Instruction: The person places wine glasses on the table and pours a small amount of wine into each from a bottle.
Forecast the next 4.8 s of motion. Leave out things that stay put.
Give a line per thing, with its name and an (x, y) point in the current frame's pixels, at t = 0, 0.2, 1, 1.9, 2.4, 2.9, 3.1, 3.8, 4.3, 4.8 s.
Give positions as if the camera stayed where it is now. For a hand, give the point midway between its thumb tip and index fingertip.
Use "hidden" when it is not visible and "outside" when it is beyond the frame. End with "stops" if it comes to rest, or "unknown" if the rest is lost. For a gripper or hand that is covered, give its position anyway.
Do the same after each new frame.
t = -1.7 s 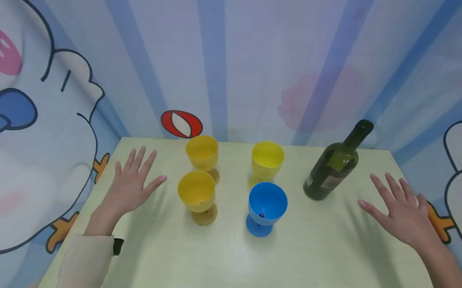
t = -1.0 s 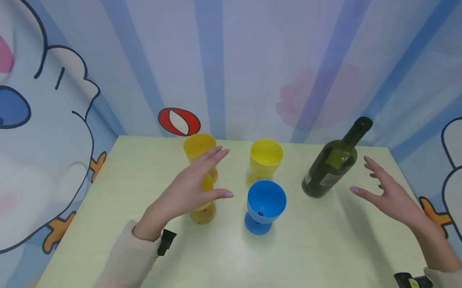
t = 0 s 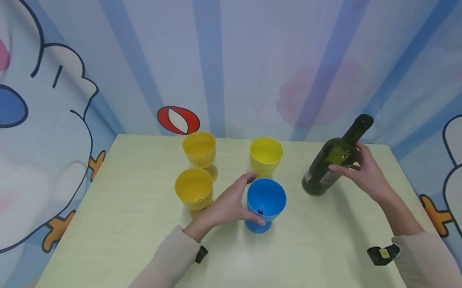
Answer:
dark green wine bottle: (333, 161) (333, 160) (334, 160) (334, 160) (335, 164) (336, 170) (338, 173) (329, 185) (339, 189) (346, 188)
right hand: (332, 152) (333, 151) (330, 151) (329, 152) (328, 156) (328, 160) (327, 165) (314, 181) (313, 187) (316, 188)

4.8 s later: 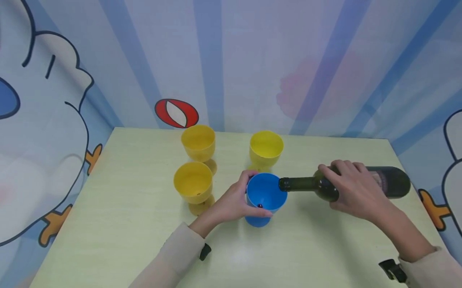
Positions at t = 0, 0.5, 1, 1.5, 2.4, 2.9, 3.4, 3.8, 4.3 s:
dark green wine bottle: (346, 183) (350, 180) (351, 177) (353, 176) stops

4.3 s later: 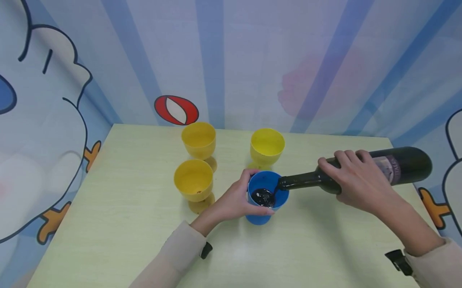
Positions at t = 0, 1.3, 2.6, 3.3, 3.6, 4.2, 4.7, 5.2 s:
dark green wine bottle: (355, 172) (355, 172) (348, 181) (344, 185) (342, 186) (337, 189) (337, 186) (341, 185)
left hand: (262, 185) (263, 186) (263, 186) (262, 186) (262, 186) (263, 186) (262, 178) (207, 160)
right hand: (321, 174) (320, 175) (318, 181) (317, 183) (316, 184) (315, 185) (320, 182) (324, 180)

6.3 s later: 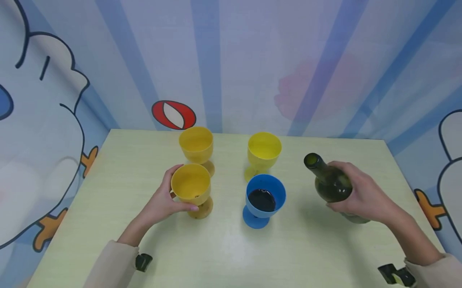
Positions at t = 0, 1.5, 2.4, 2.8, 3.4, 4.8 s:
dark green wine bottle: (336, 186) (327, 178) (328, 173) (331, 171) (338, 164) (343, 157)
yellow plastic goblet: (193, 191) (226, 181) (237, 182) stops
left hand: (192, 181) (230, 172) (246, 174) stops
right hand: (319, 183) (312, 176) (304, 174) (305, 172) (309, 166) (311, 162)

